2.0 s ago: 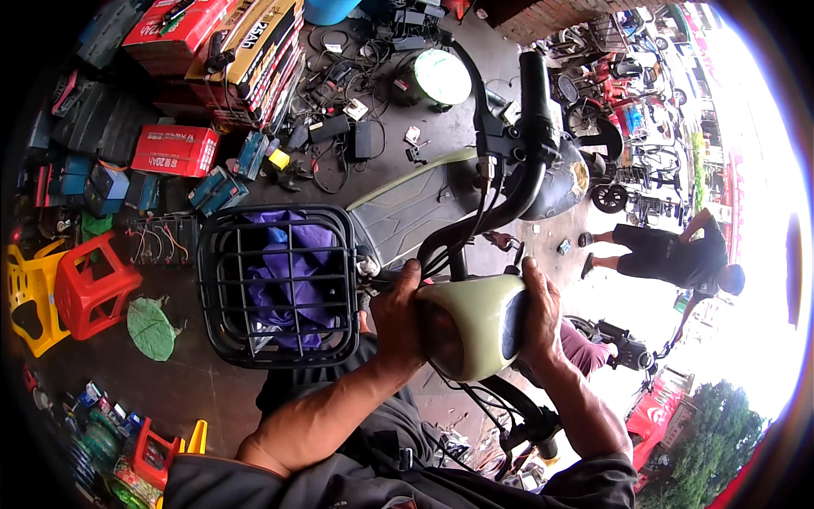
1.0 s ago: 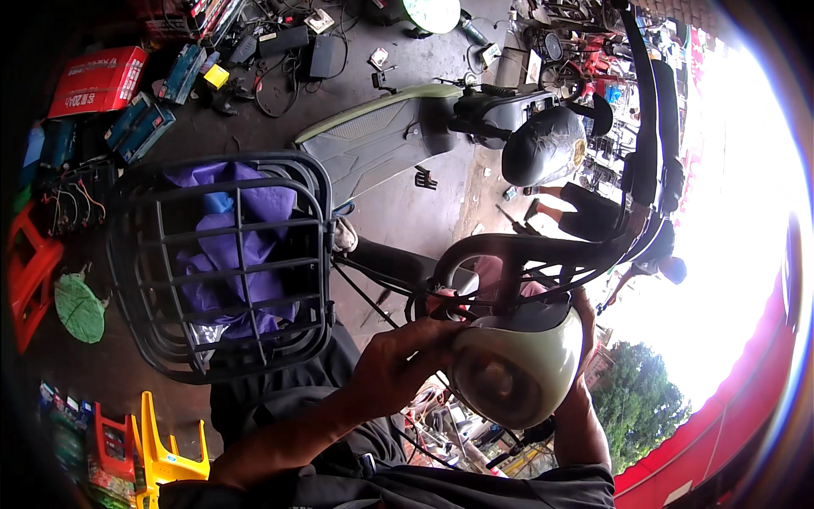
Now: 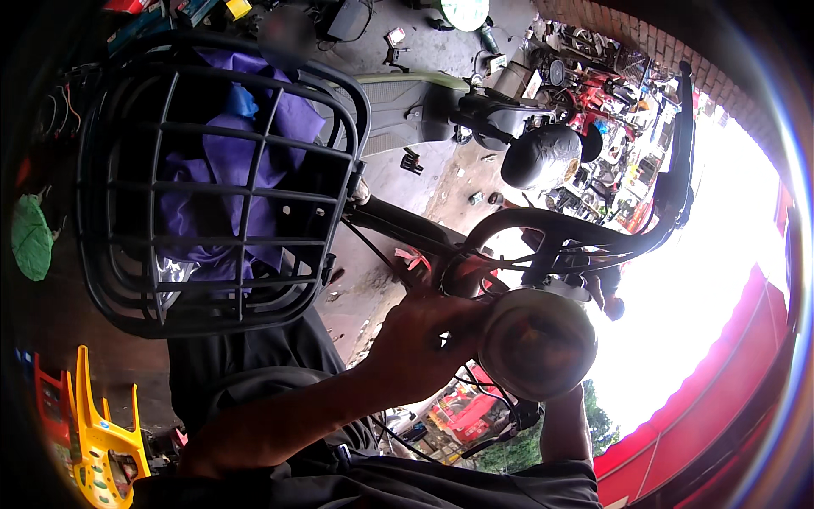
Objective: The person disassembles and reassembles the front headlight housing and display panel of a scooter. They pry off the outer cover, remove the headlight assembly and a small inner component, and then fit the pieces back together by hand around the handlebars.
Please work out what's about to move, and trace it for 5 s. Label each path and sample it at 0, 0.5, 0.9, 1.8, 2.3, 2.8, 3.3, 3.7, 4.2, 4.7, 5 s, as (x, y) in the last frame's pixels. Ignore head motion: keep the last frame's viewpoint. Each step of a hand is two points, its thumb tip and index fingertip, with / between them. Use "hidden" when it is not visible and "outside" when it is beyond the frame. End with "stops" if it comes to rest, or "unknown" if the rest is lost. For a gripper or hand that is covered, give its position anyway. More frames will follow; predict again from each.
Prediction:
round headlight with clear lens and black rim: (530, 347) (534, 353) (538, 350) (524, 333) (521, 329) (520, 331) (515, 337) (523, 340) stops
left hand: (474, 342)/(485, 309) (478, 338)/(487, 311) (486, 330)/(498, 312) (479, 304)/(477, 296) (469, 298)/(473, 285) (474, 311)/(476, 283) (460, 312)/(463, 290) (467, 323)/(466, 296) (466, 340)/(470, 301) (468, 329)/(470, 294) (474, 314)/(473, 291)
right hand: (586, 298)/(557, 295) (585, 302)/(555, 296) (583, 305)/(552, 295) (612, 365)/(601, 279) (504, 380)/(608, 310) (503, 384)/(605, 315) (504, 386)/(599, 324) (504, 387)/(606, 322) (512, 392)/(606, 320) (525, 394)/(615, 321) (507, 390)/(611, 333)

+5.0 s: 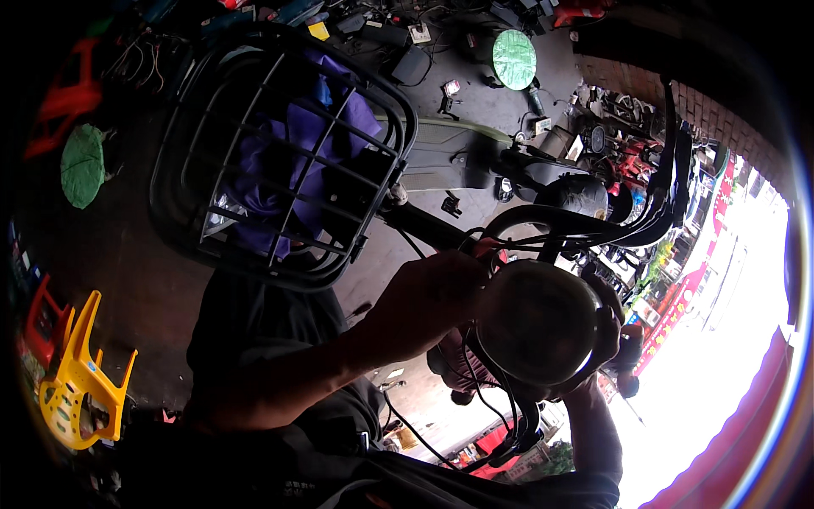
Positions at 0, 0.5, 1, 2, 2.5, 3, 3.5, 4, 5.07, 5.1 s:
pale green headlight cover with turquoise inside: (539, 322) (558, 325) (537, 307) (546, 309) (535, 287) (547, 314) (549, 302) (552, 281) (555, 291) (553, 290)
left hand: (483, 297)/(484, 280) (566, 328)/(571, 254) (581, 284)/(561, 235) (586, 290)/(553, 256) (583, 281)/(578, 249) (528, 340)/(592, 274) (544, 327)/(594, 271) (557, 325)/(600, 269) (549, 315)/(596, 269) (547, 314)/(595, 270)
right hand: (508, 384)/(611, 311) (557, 360)/(612, 276) (570, 336)/(521, 283) (573, 336)/(537, 275) (484, 326)/(478, 294) (356, 389)/(398, 359) (456, 301)/(444, 267) (500, 273)/(490, 250) (523, 311)/(504, 274) (524, 306)/(503, 275)

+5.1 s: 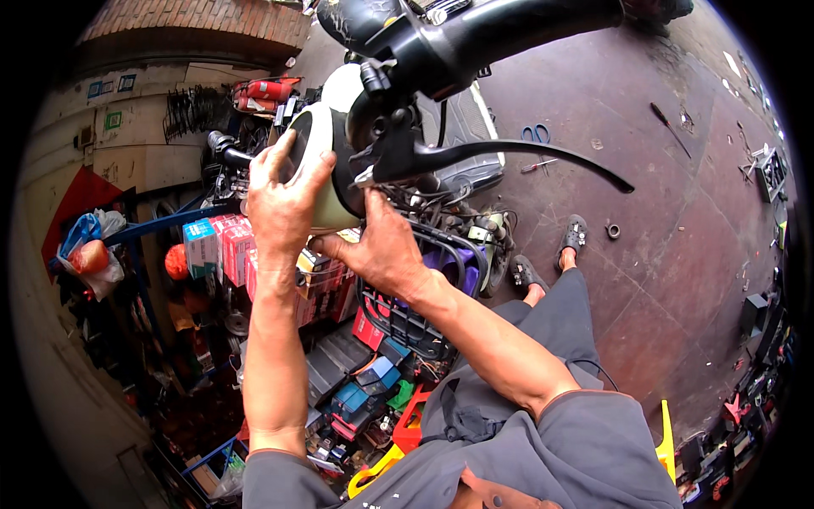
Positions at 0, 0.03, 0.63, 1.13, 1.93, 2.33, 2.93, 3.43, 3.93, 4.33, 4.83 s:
pale green headlight cover with turquoise inside: (318, 171) (320, 169) (323, 165) (315, 161) (285, 222) (299, 267) (293, 296) (265, 340) (265, 357) (262, 357) (286, 358)
round headlight with clear lens and black rim: hidden hidden hidden hidden (336, 238) (332, 248) (340, 265) (350, 246) (354, 228) (357, 220) (355, 216)
left hand: (330, 157)/(290, 135) (332, 156)/(291, 133) (336, 149)/(293, 128) (320, 155)/(297, 130) (301, 235)/(255, 196) (342, 291)/(260, 255) (359, 312)/(247, 312) (289, 350)/(236, 348) (316, 373)/(234, 390) (317, 383)/(232, 376) (331, 388)/(258, 372)
right hand: (318, 239)/(354, 189) (317, 239)/(355, 188) (325, 236)/(356, 196) (333, 223)/(352, 192) (351, 218)/(349, 198) (349, 237)/(351, 227) (349, 237)/(357, 242) (352, 215)/(339, 221) (356, 204)/(342, 218) (351, 206)/(340, 229) (354, 215)/(342, 233)

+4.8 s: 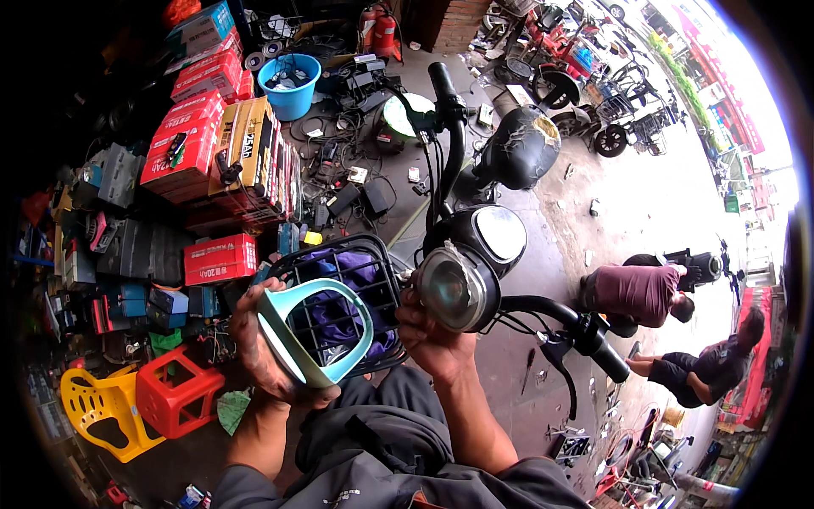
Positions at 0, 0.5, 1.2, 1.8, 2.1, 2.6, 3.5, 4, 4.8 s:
pale green headlight cover with turquoise inside: (313, 332) (341, 332) (372, 278) (385, 285) (386, 284) (367, 290) (399, 308) (392, 307) (391, 250)
round headlight with clear lens and black rim: (452, 289) (420, 289) (430, 271) (441, 262) (436, 260) (428, 261) (427, 253) (436, 260) (406, 267)
left hand: (344, 397)/(241, 303) (333, 371)/(314, 284) (308, 269)/(376, 227) (326, 274)/(393, 229) (328, 266)/(386, 224) (301, 260)/(378, 237) (386, 322)/(391, 242) (362, 307)/(393, 245) (409, 301)/(364, 191)
right hand: (454, 289)/(419, 277) (451, 286)/(431, 277) (462, 298)/(432, 277) (470, 296)/(429, 295) (455, 293)/(441, 300) (438, 300)/(445, 295) (445, 292)/(438, 292) (442, 294)/(460, 287) (409, 317)/(423, 305)

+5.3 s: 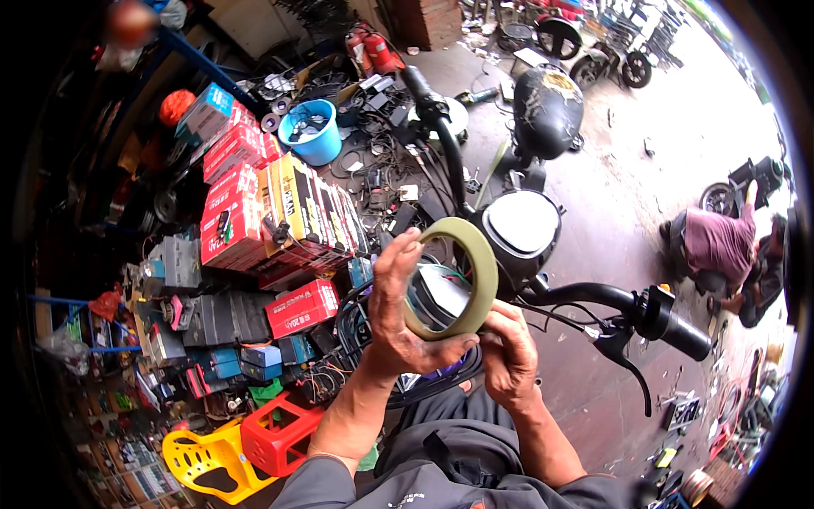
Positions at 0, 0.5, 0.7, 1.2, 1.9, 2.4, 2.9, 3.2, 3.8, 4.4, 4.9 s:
pale green headlight cover with turquoise inside: (448, 280) (430, 300) (438, 304) (455, 312) (442, 287) (457, 272) (484, 260) (494, 264) (472, 259) (497, 251) (510, 252)
round headlight with clear lens and black rim: (440, 295) (428, 310) (445, 310) (444, 316) (434, 298) (443, 291) (444, 299) (468, 293) (447, 271) (487, 259) (494, 260)
left hand: (476, 335)/(416, 243) (463, 358)/(388, 267) (467, 365)/(387, 272) (474, 372)/(426, 276) (472, 350)/(410, 249) (484, 328)/(431, 227) (403, 255)/(425, 227) (419, 253)/(452, 229) (398, 235)/(428, 215) (528, 317)/(426, 226) (523, 317)/(441, 220)
right hand: (488, 336)/(479, 314) (488, 342)/(481, 330) (499, 335)/(496, 319) (473, 339)/(474, 279) (469, 320)/(460, 265) (460, 349)/(481, 296) (464, 330)/(491, 288) (493, 318)/(514, 278) (521, 284)/(500, 268) (555, 284)/(521, 255) (568, 285)/(520, 245)

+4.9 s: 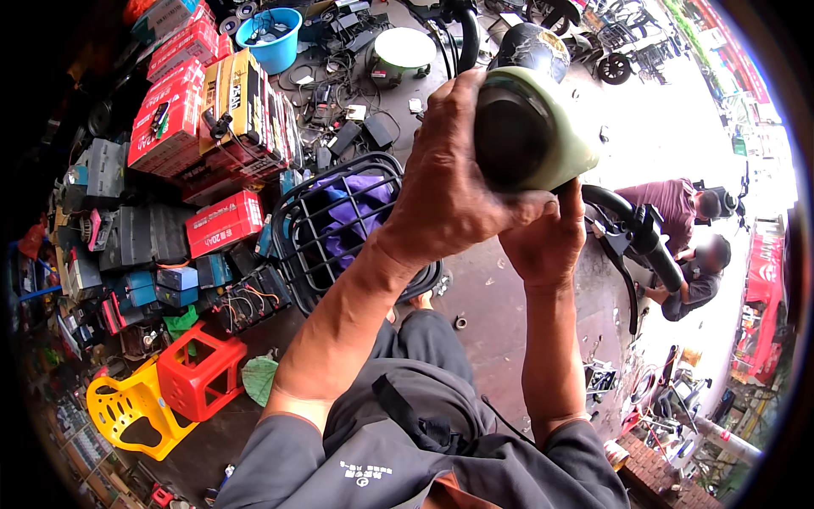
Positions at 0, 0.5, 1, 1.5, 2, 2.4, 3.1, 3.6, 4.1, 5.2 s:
pale green headlight cover with turquoise inside: (532, 130) (532, 123) (553, 110) (514, 69) (533, 118) (546, 134) (539, 138) stops
round headlight with clear lens and black rim: (513, 135) (539, 132) (527, 123) (520, 139) (483, 132) (499, 141) (507, 142) (521, 159) (530, 158) (530, 154)
left hand: (535, 199)/(482, 71) (553, 186)/(498, 68) (568, 187)/(483, 52) (509, 123)/(464, 57) (543, 195)/(465, 68) (543, 216)/(475, 68) (544, 213)/(481, 79) (488, 123)/(480, 91) (482, 98)/(497, 105) (493, 80)/(504, 115)
right hand: (580, 179)/(529, 136) (578, 188)/(560, 142) (585, 183)/(554, 144) (582, 167)/(530, 128) (573, 158)/(515, 122) (583, 173)/(539, 129) (564, 191)/(533, 152) (590, 179)/(544, 134) (624, 172)/(564, 127) (607, 151)/(559, 116)

